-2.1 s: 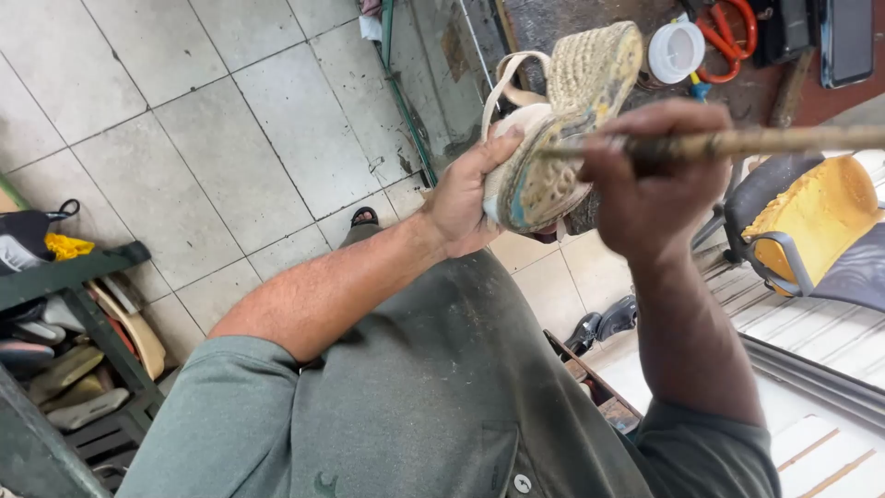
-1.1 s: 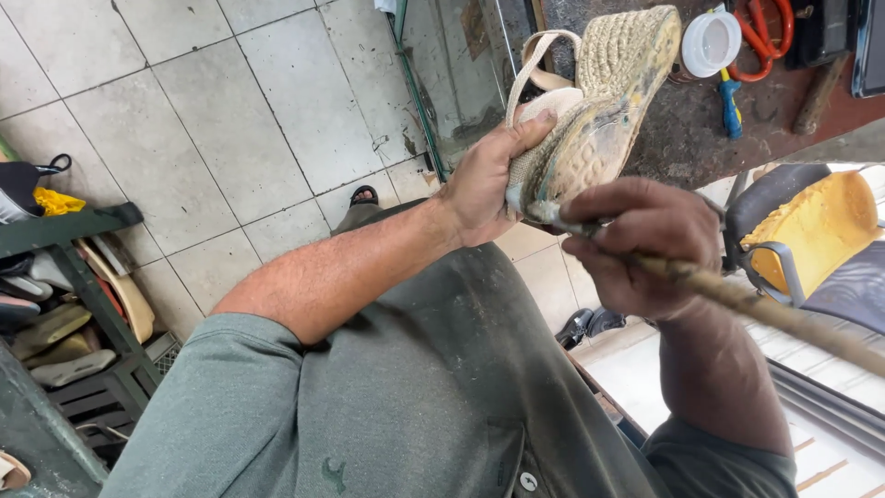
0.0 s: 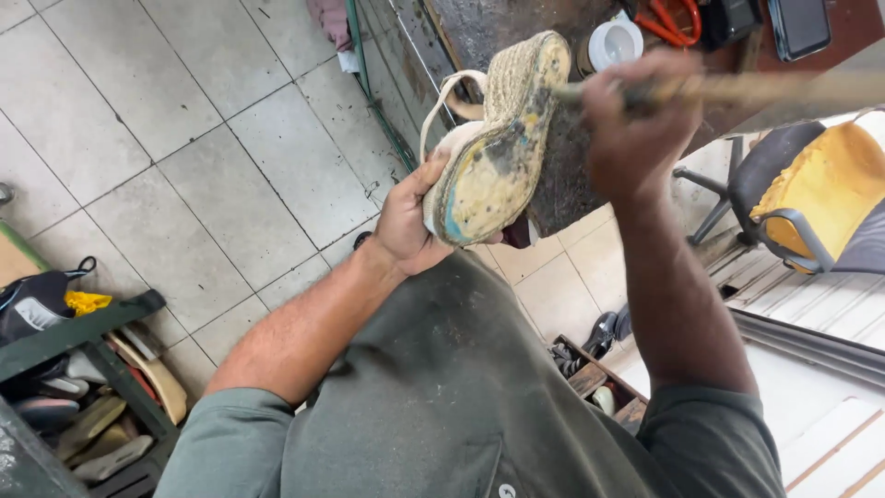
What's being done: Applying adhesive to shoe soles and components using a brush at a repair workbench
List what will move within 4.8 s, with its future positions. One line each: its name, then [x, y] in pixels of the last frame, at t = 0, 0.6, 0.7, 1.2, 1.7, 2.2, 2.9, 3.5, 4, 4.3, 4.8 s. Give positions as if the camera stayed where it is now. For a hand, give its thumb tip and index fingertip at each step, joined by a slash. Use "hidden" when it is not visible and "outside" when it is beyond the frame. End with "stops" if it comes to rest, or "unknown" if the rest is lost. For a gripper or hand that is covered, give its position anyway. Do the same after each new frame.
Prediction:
woven wedge sandal: [498, 141] [494, 141] [497, 141] [496, 132] [487, 134] [489, 131] [465, 76] [466, 71] [424, 93] [348, 137] [286, 183]
long wooden glue brush: [726, 89] [745, 20] outside [646, 146] [646, 108] [701, 179] [818, 34] [794, 51] [653, 53] [573, 89] [406, 137]
left hand: [439, 158]/[487, 143] [432, 162]/[479, 143] [436, 165]/[481, 144] [449, 160]/[479, 141] [449, 152]/[469, 135] [431, 138]/[449, 123] [454, 174]/[401, 44] [475, 147]/[402, 39] [458, 181]/[377, 53] [377, 222]/[326, 68] [252, 206]/[309, 74]
right hand: [604, 68]/[621, 71] [592, 31]/[617, 30] [605, 4]/outside [516, 135]/[555, 139] [529, 95]/[562, 97] [508, 183]/[542, 178] [648, 35]/[651, 29] [785, 16]/[772, 38] [484, 71]/[511, 50] [431, 97]/[463, 77] [307, 142]/[352, 117]

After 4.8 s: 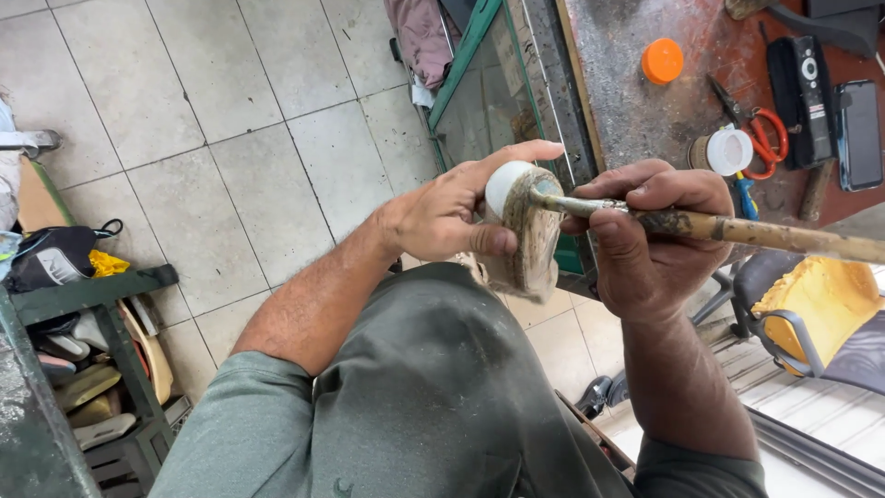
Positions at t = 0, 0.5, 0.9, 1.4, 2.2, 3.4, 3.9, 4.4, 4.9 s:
woven wedge sandal: [526, 228] [521, 275] [536, 275] [547, 294] [518, 290] [500, 326] [555, 374] [575, 416] [566, 412]
long wooden glue brush: [712, 227] [711, 228] [725, 217] [749, 204] [682, 172] [683, 262] [722, 325] [719, 389] [720, 345]
left hand: [513, 243]/[558, 147] [512, 207]/[565, 197] [518, 201]/[567, 191] [535, 228]/[573, 213] [498, 209]/[542, 225] [484, 248]/[539, 257] [547, 303]/[582, 305] [567, 348]/[596, 361] [553, 350]/[581, 338]
right hand: [605, 209]/[646, 199] [584, 225]/[618, 209] [605, 231]/[643, 228] [636, 205]/[666, 209] [577, 170]/[604, 170] [590, 238]/[619, 244] [635, 305]/[662, 312] [632, 371]/[658, 381] [641, 331]/[665, 350]

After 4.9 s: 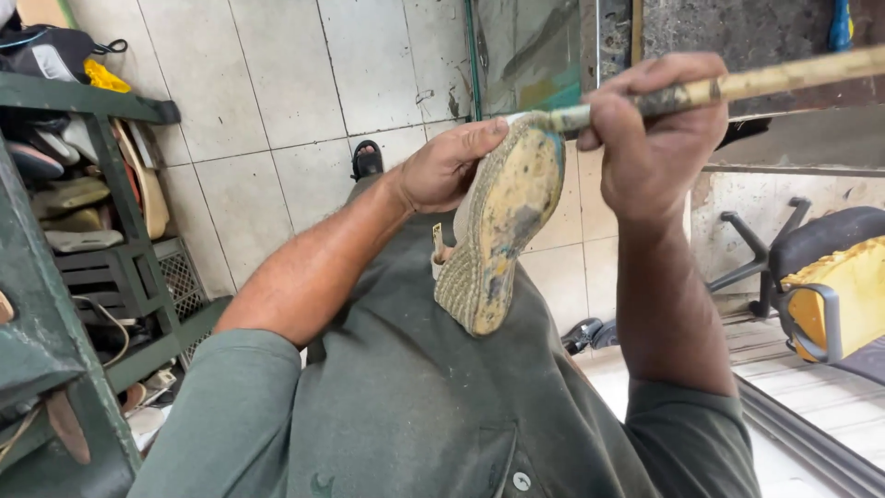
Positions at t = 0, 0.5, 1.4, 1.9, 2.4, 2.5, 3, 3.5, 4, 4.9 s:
woven wedge sandal: [501, 221] [437, 150] [299, 39] outside outside outside outside outside outside outside
long wooden glue brush: [719, 90] [530, 59] [301, 11] outside outside outside hidden hidden outside outside
left hand: [499, 130]/[543, 133] [408, 14]/[467, 63] outside outside outside outside outside outside outside outside
right hand: [613, 84]/[636, 91] [410, 77]/[422, 80] [139, 15]/[191, 38] outside outside outside unknown

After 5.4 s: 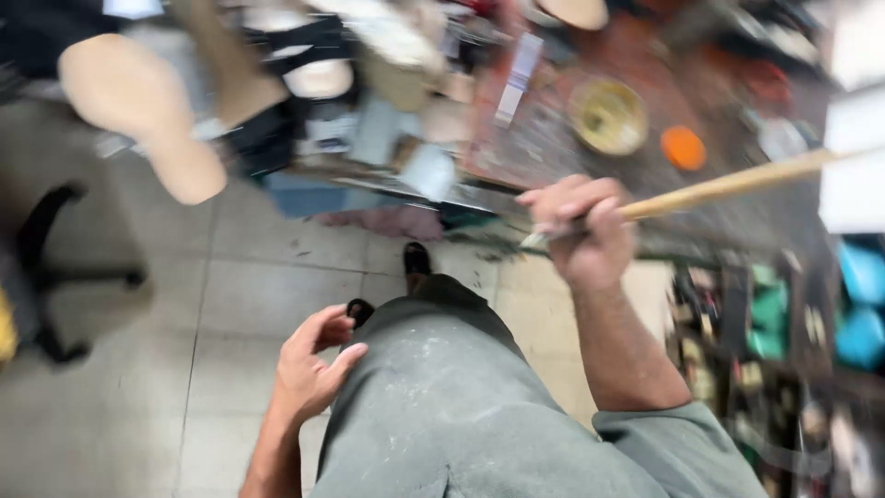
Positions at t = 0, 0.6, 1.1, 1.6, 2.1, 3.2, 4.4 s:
long wooden glue brush: [684, 198] outside outside outside outside [749, 175] [681, 207]
orange jar lid: [682, 148] [682, 148] [711, 140] [779, 135] [860, 172] [769, 163] [718, 177]
small white-rimmed glue jar: [779, 141] [779, 141] [779, 141] [782, 147] [842, 186] [754, 179] [697, 187]
left hand: [362, 348]/[345, 309] [626, 312]/[633, 269] [720, 157]/[728, 127] [788, 167]/[805, 99] outside/[848, 155] [805, 202]/[769, 182] [752, 217]/[725, 177]
right hand: [609, 205]/[568, 214] [872, 285]/[828, 280] outside [868, 142]/[866, 130] outside/[862, 155] [810, 198]/[789, 156] [747, 208]/[726, 173]

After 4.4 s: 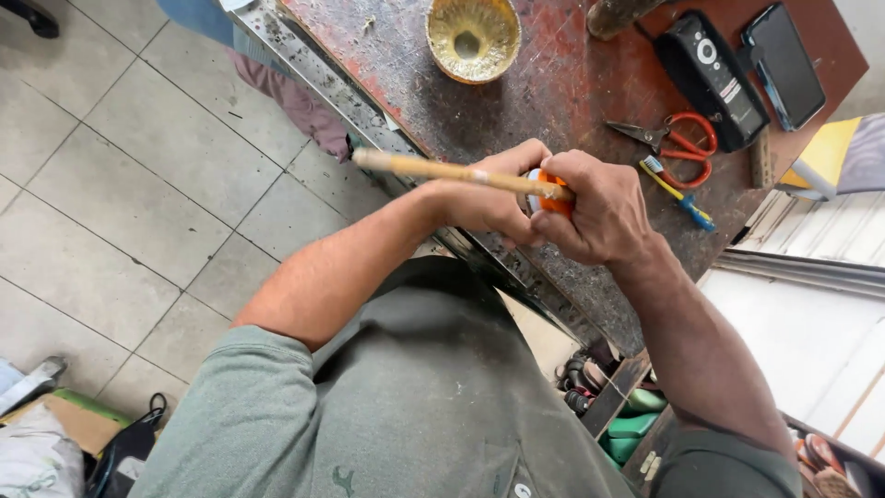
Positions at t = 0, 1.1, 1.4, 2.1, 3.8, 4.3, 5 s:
long wooden glue brush: [470, 176] [521, 100] [533, 125] [552, 52] [760, 434] [733, 257] [495, 297]
orange jar lid: [556, 192] [566, 163] [576, 184] [584, 137] [604, 61] stops
small white-rimmed glue jar: [534, 194] [545, 161] [556, 187] [567, 141] [580, 82] stops
tan flat shoe sole: outside outside outside outside hidden [658, 248] [636, 238]
left hand: [543, 239]/[549, 183] [570, 202]/[543, 145] [584, 227]/[562, 164] [564, 148]/[567, 115] outside [633, 293]/[681, 210] [522, 304]/[528, 287]
right hand: [534, 218]/[540, 167] [564, 185]/[578, 126] [570, 203]/[591, 165] [556, 161]/[604, 114] [723, 392]/[725, 377] [724, 320]/[744, 318] [672, 81]/[751, 21]

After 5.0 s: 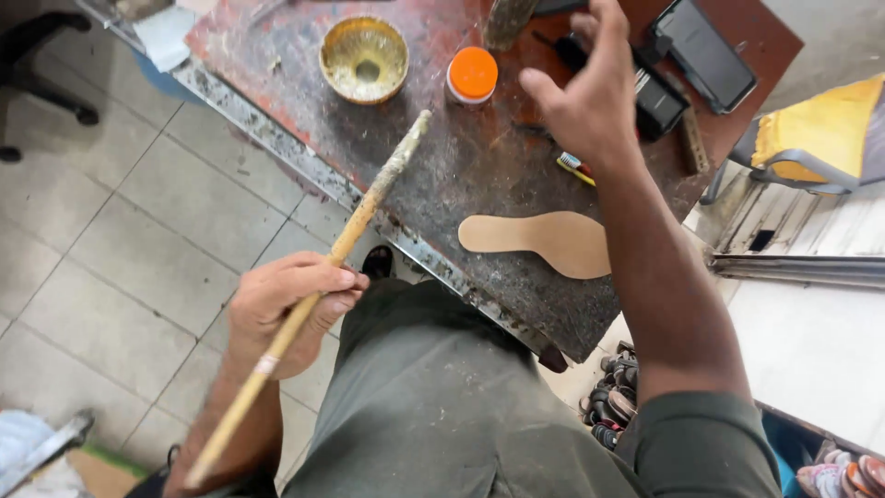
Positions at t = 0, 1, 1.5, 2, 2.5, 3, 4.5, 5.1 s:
long wooden glue brush: [315, 290] [449, 214] [450, 224] [447, 227] [445, 224] [443, 224] [414, 230] [223, 178]
crusty glue squeeze bottle: [509, 21] [628, 262] [639, 266] [655, 261] [647, 255] [636, 254] [585, 230] [594, 143]
left hand: [349, 297]/[354, 279] [472, 256]/[462, 228] [476, 253]/[463, 222] [476, 253]/[463, 221] [474, 252]/[460, 218] [472, 251]/[458, 217] [445, 254]/[431, 229] [290, 192]/[234, 153]
right hand: [530, 78]/[585, 12] [635, 252]/[629, 241] [655, 288]/[634, 244] [673, 258]/[652, 237] [667, 251]/[644, 230] [664, 247]/[638, 233] [586, 205]/[588, 207] [552, 164]/[601, 125]

